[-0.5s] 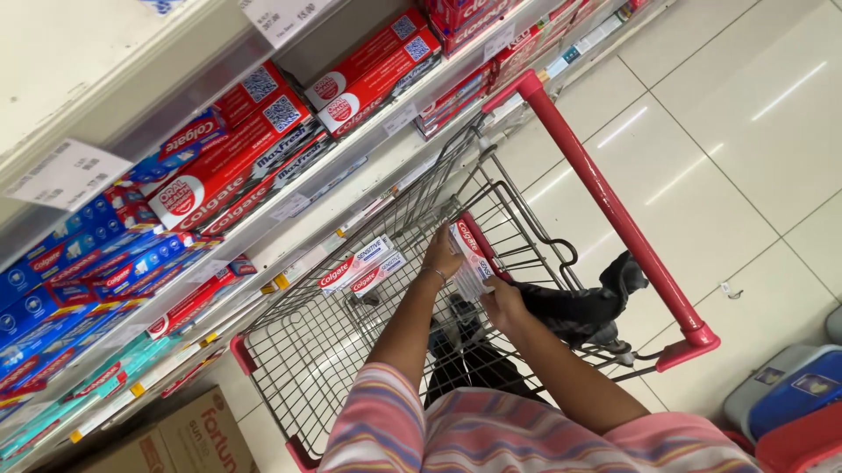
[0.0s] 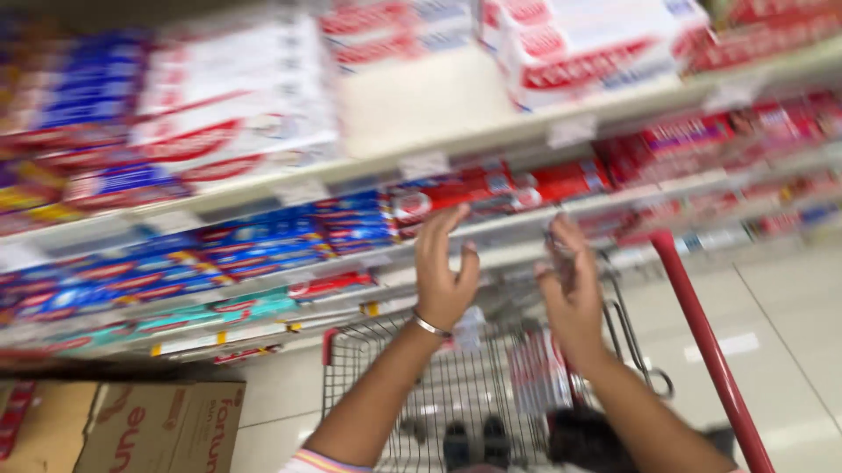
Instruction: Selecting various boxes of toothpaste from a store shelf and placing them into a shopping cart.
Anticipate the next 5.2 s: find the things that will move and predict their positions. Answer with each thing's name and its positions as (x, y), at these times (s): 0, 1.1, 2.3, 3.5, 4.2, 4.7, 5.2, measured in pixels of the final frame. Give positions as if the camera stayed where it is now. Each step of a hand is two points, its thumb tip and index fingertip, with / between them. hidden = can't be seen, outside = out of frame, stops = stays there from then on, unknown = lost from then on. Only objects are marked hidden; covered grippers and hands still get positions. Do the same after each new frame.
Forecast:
white Colgate Sensitive toothpaste box: (399, 46) (547, 115) (556, 364) hidden hidden hidden hidden
white Colgate Sensitive toothpaste box: hidden hidden hidden (419, 11) (576, 305) (556, 373) (579, 355)
left hand: (466, 244)/(463, 207) (454, 187)/(423, 93) (537, 340)/(531, 297) (370, 17)/(369, 0) (563, 292)/(545, 252) (548, 353)/(547, 329) (554, 298)/(556, 273)
right hand: (541, 267)/(556, 227) (629, 185)/(664, 115) (549, 404)/(545, 405) (461, 31)/outside (602, 355)/(606, 338) (558, 416)/(565, 405) (562, 383)/(572, 362)

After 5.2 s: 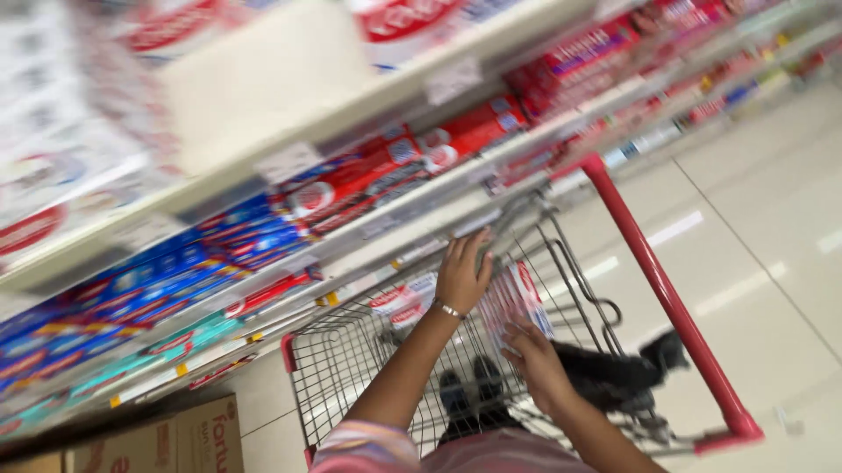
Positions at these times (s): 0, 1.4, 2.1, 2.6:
white Colgate Sensitive toothpaste box: (191, 22) (234, 19) (347, 170) (529, 314)
left hand: (490, 254)/(486, 228) (272, 57)/outside (340, 135)/(251, 73) (529, 296)/(507, 259)
right hand: (518, 328)/(524, 305) (268, 53)/(243, 10) (402, 192)/(398, 151) (526, 345)/(538, 320)

